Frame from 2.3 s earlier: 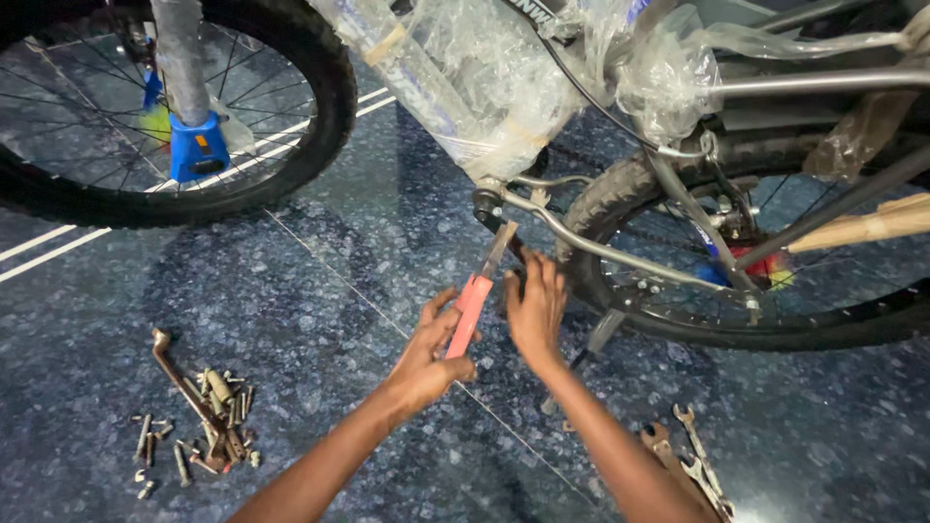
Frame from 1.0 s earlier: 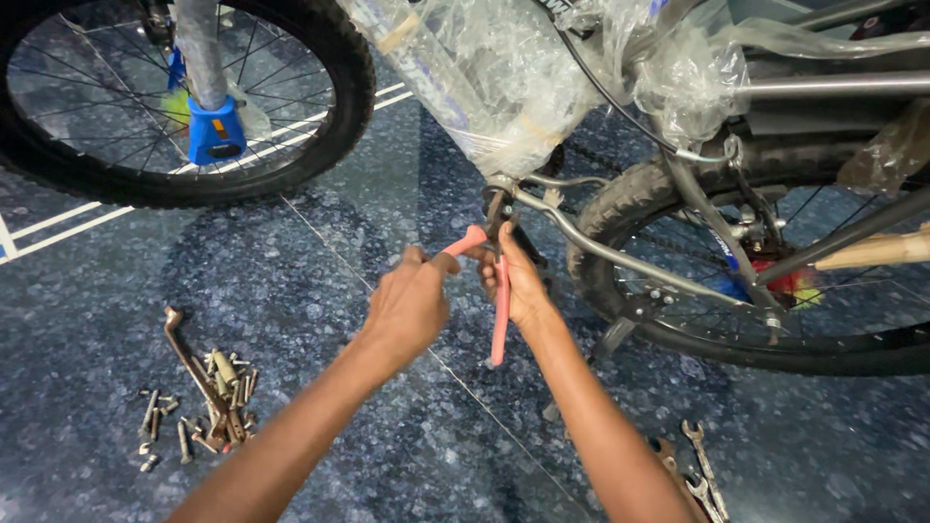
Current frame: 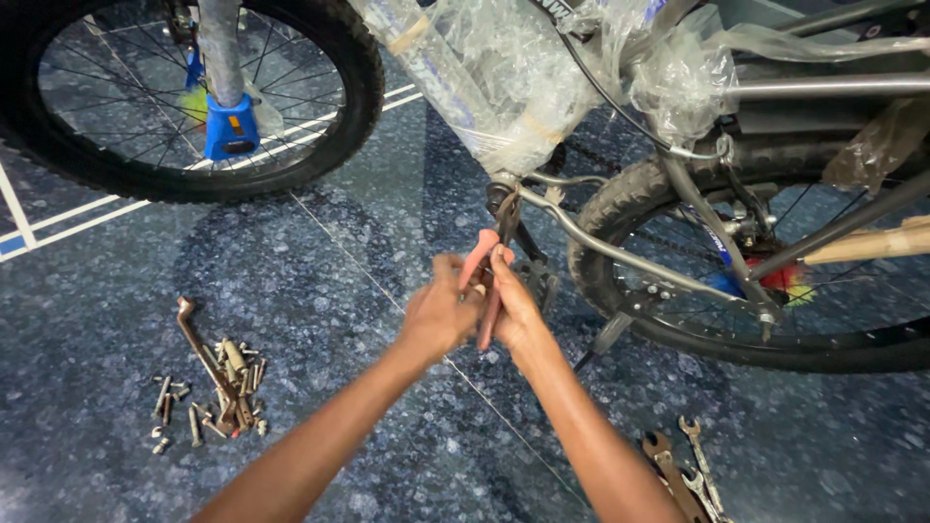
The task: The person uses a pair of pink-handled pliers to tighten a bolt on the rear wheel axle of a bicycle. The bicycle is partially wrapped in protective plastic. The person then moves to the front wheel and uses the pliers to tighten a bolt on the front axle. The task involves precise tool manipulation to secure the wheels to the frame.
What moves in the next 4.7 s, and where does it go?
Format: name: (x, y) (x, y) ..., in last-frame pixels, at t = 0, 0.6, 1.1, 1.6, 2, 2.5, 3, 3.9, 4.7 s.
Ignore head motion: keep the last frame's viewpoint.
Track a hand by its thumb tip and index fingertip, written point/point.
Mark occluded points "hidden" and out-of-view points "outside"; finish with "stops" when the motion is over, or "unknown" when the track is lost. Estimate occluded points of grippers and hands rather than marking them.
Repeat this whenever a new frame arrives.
pink-handled pliers: (493, 259) (486, 258) (487, 256) (481, 253) (481, 250) (476, 245) (475, 231) (479, 289) (470, 225)
black bicycle pedal with orange reflector: (536, 285) (536, 285) (536, 285) (536, 285) (508, 291) (504, 284) (503, 280) (501, 289) (509, 290)
left hand: (479, 293)/(457, 267) (461, 268)/(478, 275) (452, 255)/(485, 280) (449, 244)/(474, 266) (450, 239)/(454, 288) (450, 228)/(451, 281) (461, 212)/(444, 258) (444, 309)/(442, 316) (435, 256)/(456, 284)
right hand: (500, 252)/(472, 264) (496, 247)/(474, 257) (490, 248)/(468, 260) (485, 242)/(457, 260) (504, 282)/(555, 259) (484, 290)/(536, 253) (485, 290)/(535, 254) (484, 292)/(537, 257) (491, 282)/(501, 272)

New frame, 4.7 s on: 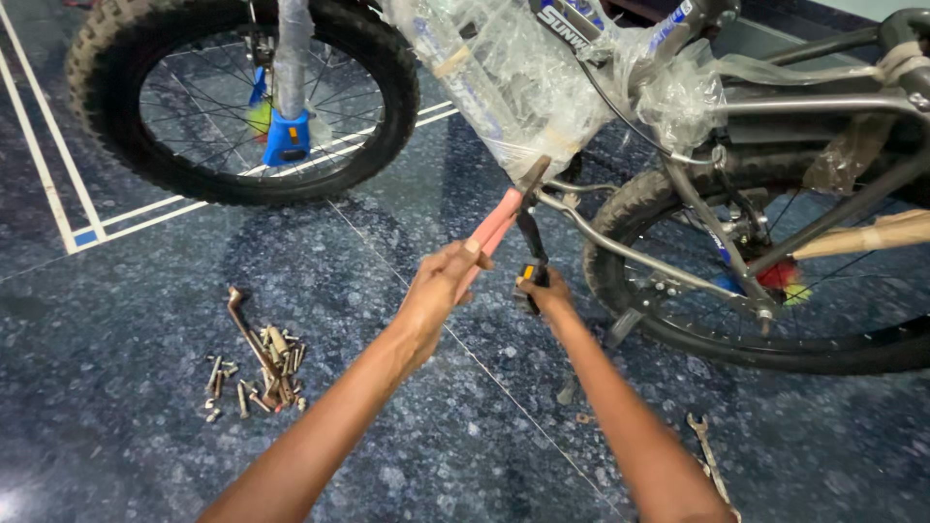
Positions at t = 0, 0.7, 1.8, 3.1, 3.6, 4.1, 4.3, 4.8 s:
pink-handled pliers: (503, 216) (445, 192) (518, 256) (638, 324) (706, 335) (721, 331) (720, 330) (712, 328)
left hand: (473, 242)/(489, 268) (445, 236)/(458, 239) (530, 319)/(512, 282) (636, 339)/(637, 336) (706, 352)/(696, 346) (728, 367)/(719, 354) (729, 363)/(718, 350) (729, 354)/(715, 344)
right hand: (514, 279)/(523, 271) (521, 284)/(540, 267) (497, 266)/(500, 257) (688, 346)/(665, 336) (752, 345)/(743, 351) (766, 336)/(760, 339) (764, 335)/(759, 338) (755, 333)/(749, 336)

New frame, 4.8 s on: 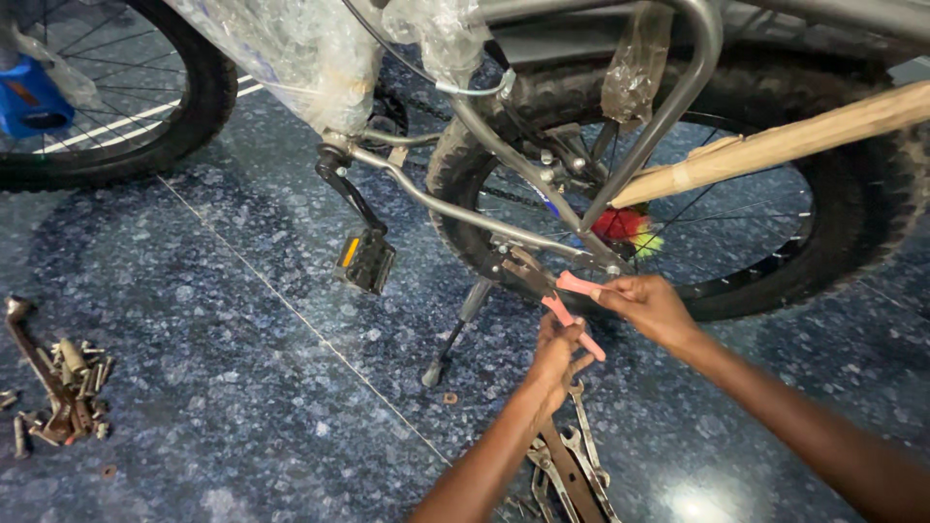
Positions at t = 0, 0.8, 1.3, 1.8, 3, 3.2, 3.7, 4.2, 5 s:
left hand: (581, 323)/(572, 312) (595, 279)/(595, 291) (594, 278)/(587, 288) (580, 301)/(575, 285) (573, 300)/(572, 287) (570, 283)/(580, 287) (592, 270)/(594, 289) (588, 290)/(582, 309) (595, 278)/(606, 302)
right hand: (601, 298)/(600, 301) (598, 305)/(597, 312) (607, 298)/(596, 298) (609, 296)/(599, 309) (606, 289)/(604, 307) (613, 288)/(603, 302) (607, 287)/(608, 299) (596, 331)/(573, 322) (604, 318)/(594, 326)

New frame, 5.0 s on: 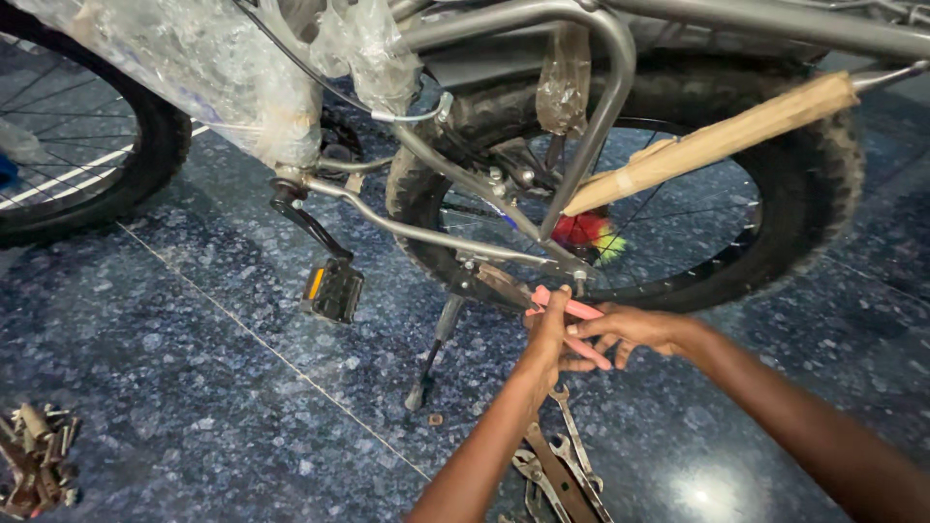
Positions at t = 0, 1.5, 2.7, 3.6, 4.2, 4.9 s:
pink-handled pliers: (543, 308) (501, 342) (447, 339) (461, 331) (453, 326) (458, 301)
left hand: (564, 288)/(580, 310) (524, 340)/(517, 362) (437, 343)/(434, 339) (454, 324)/(464, 317) (458, 331)/(450, 308) (481, 345)/(463, 318)
right hand: (577, 327)/(570, 335) (496, 380)/(484, 383) (454, 366)/(450, 353) (471, 351)/(467, 357) (468, 349)/(457, 356) (441, 356)/(440, 349)

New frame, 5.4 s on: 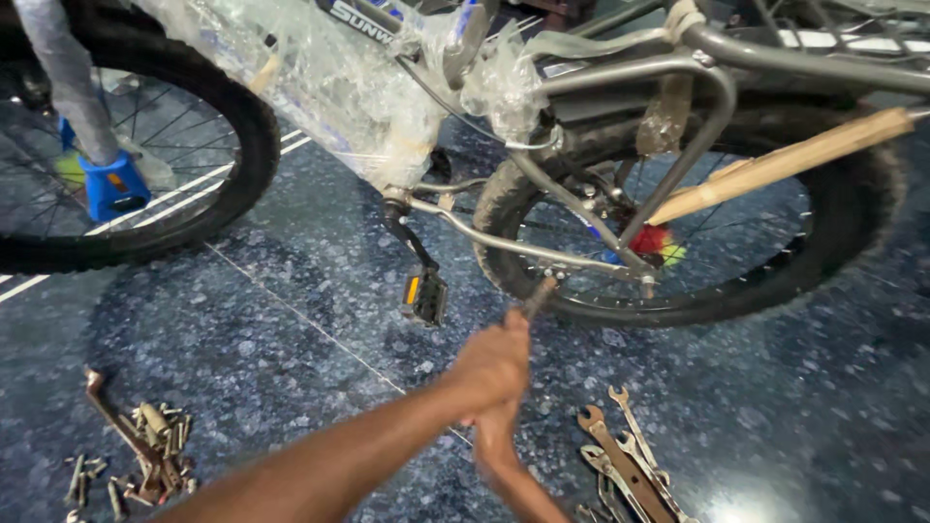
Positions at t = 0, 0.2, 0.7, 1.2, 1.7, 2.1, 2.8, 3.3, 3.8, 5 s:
pink-handled pliers: (526, 314) (523, 307) (550, 263) (549, 250) (571, 247) (573, 248) (582, 252) (583, 255) (583, 260) (574, 256)
left hand: (516, 372)/(511, 316) (498, 311)/(491, 298) (519, 262)/(510, 256) (514, 247)/(508, 240) (546, 260)/(549, 258) (566, 268)/(559, 240) (582, 279)/(570, 244) (572, 261)/(572, 252) (606, 269)/(604, 263) (600, 271)/(569, 261)
right hand: (485, 368)/(493, 356) (525, 350)/(520, 345) (552, 302)/(549, 300) (560, 284)/(549, 289) (587, 280)/(568, 274) (585, 274)/(562, 280) (599, 276)/(577, 282) (601, 273)/(581, 285) (600, 282)/(581, 277) (602, 260)/(570, 278)

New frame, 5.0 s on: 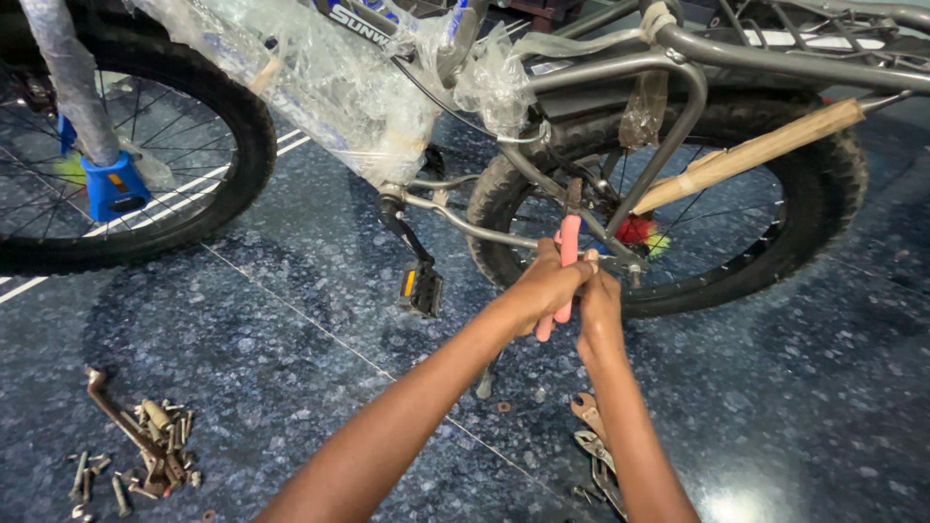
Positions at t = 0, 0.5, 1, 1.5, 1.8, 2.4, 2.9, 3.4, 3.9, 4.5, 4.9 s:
pink-handled pliers: (567, 250) (572, 241) (571, 254) (582, 260) (585, 258) stops
left hand: (591, 262)/(561, 255) (593, 261)/(550, 243) (598, 281)/(557, 242) (601, 295)/(603, 267) (609, 295)/(610, 266) (613, 291)/(614, 258) (614, 288)/(615, 260) (615, 286)/(613, 263) (613, 285)/(616, 256) (612, 284)/(616, 256) (610, 278)/(617, 267)
right hand: (593, 253)/(564, 271) (586, 253)/(559, 254) (595, 248)/(557, 245) (602, 259)/(583, 259) (606, 255)/(587, 260) (608, 252)/(589, 255) (609, 249)/(589, 253) (608, 249)/(591, 256) (609, 247)/(592, 255) (608, 247)/(591, 256) (609, 245)/(588, 265)

